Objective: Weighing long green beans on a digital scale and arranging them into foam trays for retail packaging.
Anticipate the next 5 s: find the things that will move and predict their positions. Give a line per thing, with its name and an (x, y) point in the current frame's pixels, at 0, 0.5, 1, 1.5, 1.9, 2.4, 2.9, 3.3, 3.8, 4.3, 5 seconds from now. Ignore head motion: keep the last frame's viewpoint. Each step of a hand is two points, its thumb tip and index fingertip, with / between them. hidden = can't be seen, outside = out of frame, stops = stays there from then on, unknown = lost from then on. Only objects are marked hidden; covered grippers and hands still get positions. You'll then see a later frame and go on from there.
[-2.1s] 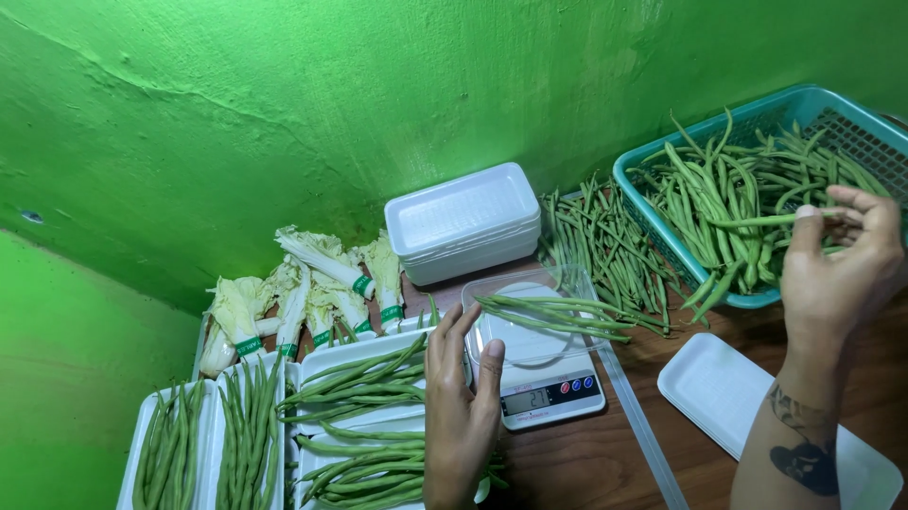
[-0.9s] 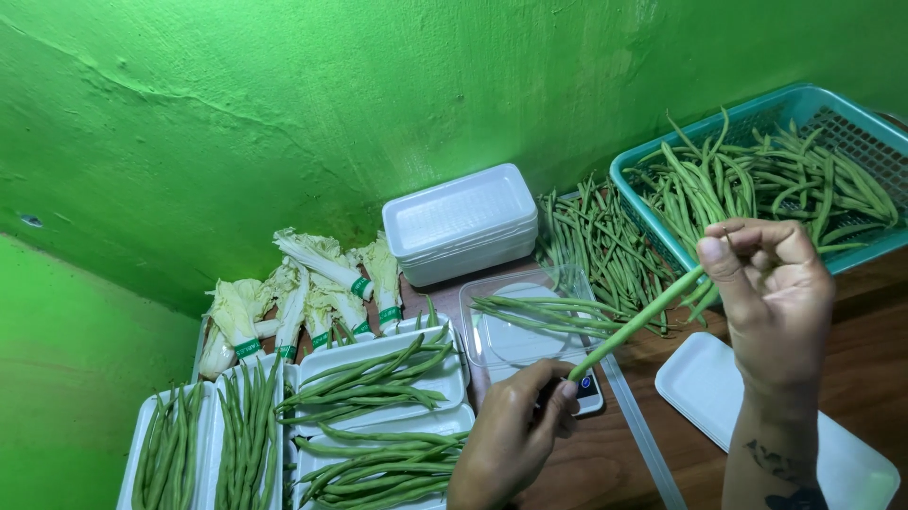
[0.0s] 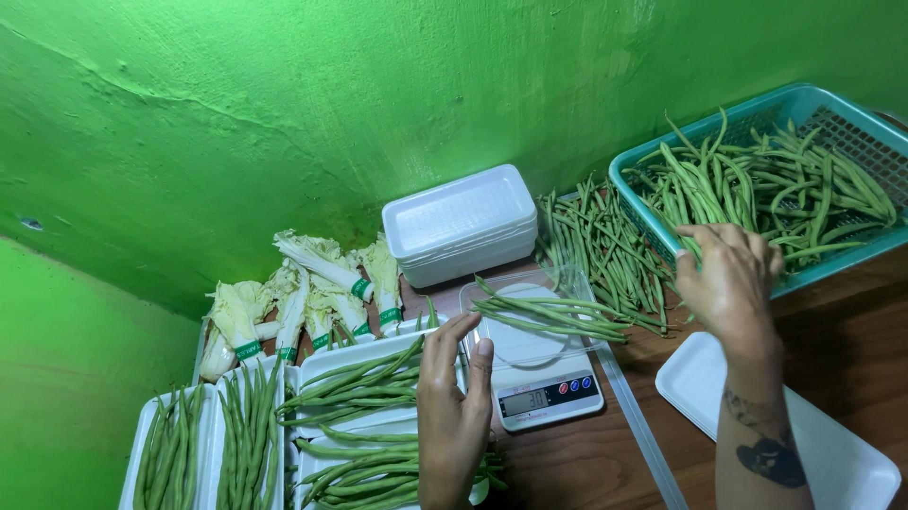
long green bean: hidden hidden (648, 258) (561, 411) (593, 336) (548, 328) (549, 329) (549, 329) (549, 329) hidden hidden
long green bean: hidden hidden hidden hidden hidden hidden hidden hidden (783, 209) (526, 332) (593, 344)
left hand: (483, 341)/(481, 316) (490, 342)/(487, 317) (514, 344)/(507, 313) (552, 362)/(566, 365) (567, 381)/(578, 369) (490, 343)/(483, 314) (473, 341)/(465, 308) (479, 341)/(472, 310) (487, 341)/(482, 310) (465, 335)/(481, 308) (578, 383)/(586, 389)
right hand: (678, 258)/(679, 233) (732, 255)/(731, 241) (666, 288)/(650, 266) (572, 351)/(542, 320) (618, 305)/(613, 303) (610, 354)/(600, 347) (711, 256)/(702, 233) (743, 264)/(751, 249) (831, 218)/(823, 205) (639, 365)/(627, 359) (607, 326)/(604, 322)

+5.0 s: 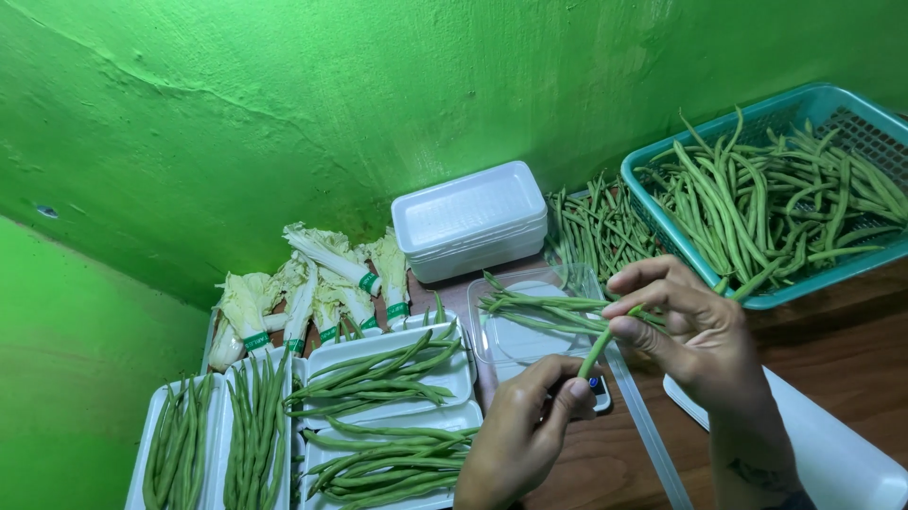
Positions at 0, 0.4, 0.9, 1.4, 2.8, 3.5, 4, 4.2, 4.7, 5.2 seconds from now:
long green bean: (602, 343) (591, 351) (554, 302) hidden hidden hidden hidden hidden hidden hidden
long green bean: hidden hidden hidden (716, 292) (519, 325) (532, 302) stops
long green bean: hidden hidden hidden hidden hidden hidden (771, 260) (759, 217) (544, 333) (585, 362)
left hand: (586, 382)/(593, 389) (515, 348)/(522, 340) (490, 336)/(478, 302) (487, 335)/(476, 302) (557, 353)/(563, 346) (440, 337)/(443, 319) (451, 335)/(455, 317) (467, 336)/(471, 317) (515, 334)/(523, 317) (523, 340)/(502, 307)
right hand: (617, 326)/(614, 321) (678, 355)/(657, 328) (617, 307)/(616, 287) (731, 301)/(725, 278) (577, 354)/(554, 322) (652, 279)/(657, 257) (752, 286)/(789, 231) (746, 264)/(767, 207) (602, 363)/(569, 322) (603, 340)/(603, 323)

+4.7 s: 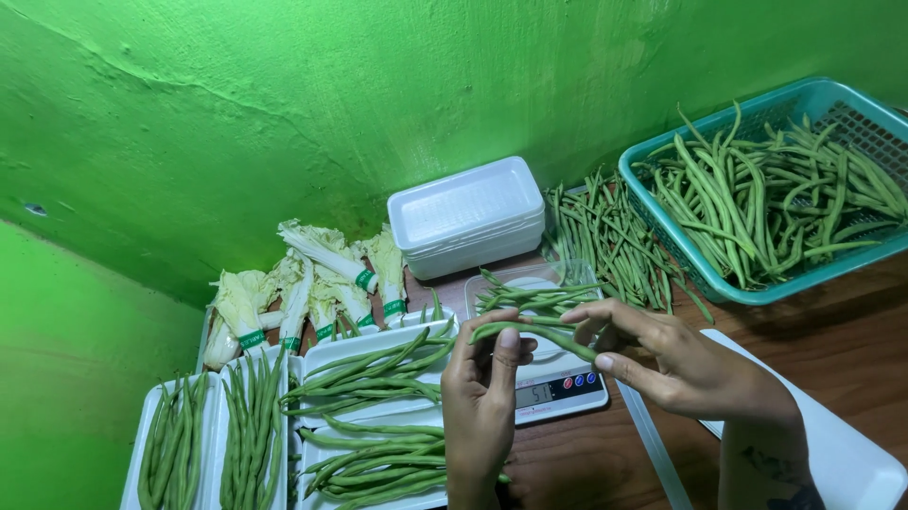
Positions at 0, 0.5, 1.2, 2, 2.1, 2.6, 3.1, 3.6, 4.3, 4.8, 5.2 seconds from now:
long green bean: (539, 331) (580, 360) (611, 305) hidden hidden hidden hidden hidden hidden hidden hidden
long green bean: hidden hidden hidden hidden hidden (752, 216) (739, 302) stops
thick long green bean: hidden hidden hidden hidden hidden hidden (711, 237) (718, 286) (675, 315) (574, 303) (544, 283)
left hand: (510, 332)/(518, 315) (518, 339)/(497, 306) (522, 355)/(524, 345) (481, 342)/(474, 318) (482, 341)/(476, 317) (481, 341)/(476, 317) (485, 342)/(480, 319) (538, 357)/(541, 329) (606, 392)/(614, 381) (511, 350)/(528, 336) (463, 331)/(459, 302)
right hand: (597, 361)/(564, 320) (599, 338)/(598, 321) (669, 254)/(666, 253) (732, 259)/(749, 233) (722, 263)/(740, 237) (788, 207)/(810, 211) (758, 269)/(756, 259) (751, 274)/(786, 267) (710, 270)/(733, 281) (636, 313)/(614, 285) (599, 294)/(597, 282)

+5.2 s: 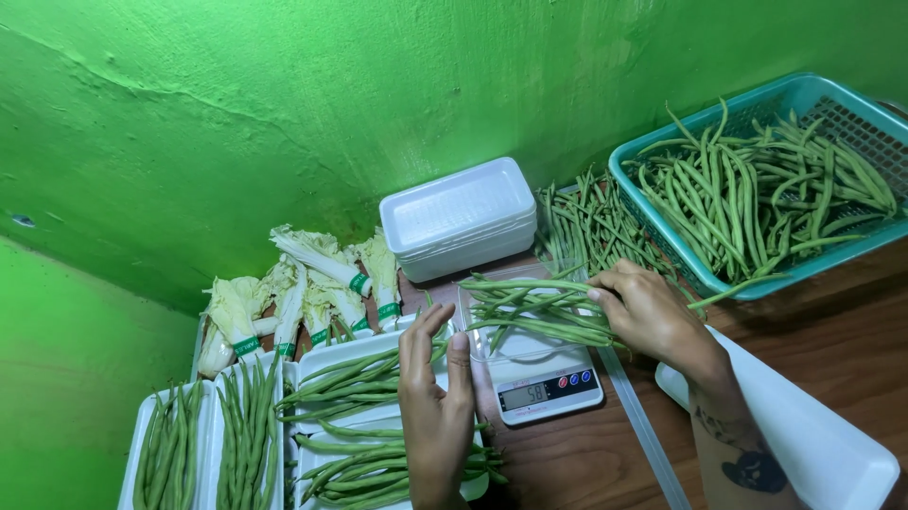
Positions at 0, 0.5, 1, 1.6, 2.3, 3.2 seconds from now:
long green bean: (731, 292) (731, 292) (712, 294) (738, 257) (547, 296) hidden
empty white foam tray: (780, 421) (780, 421) (780, 421) (780, 421) (780, 421) (795, 409)
left hand: (456, 333)/(452, 305) (457, 336)/(453, 305) (458, 336)/(456, 306) (457, 335)/(455, 305) (471, 325)/(464, 298) (558, 387)/(567, 369)
right hand: (592, 293)/(591, 281) (740, 258)/(733, 242) (736, 270)/(741, 259) (748, 247)/(752, 227) (596, 297)/(588, 282) (719, 399)/(715, 377)

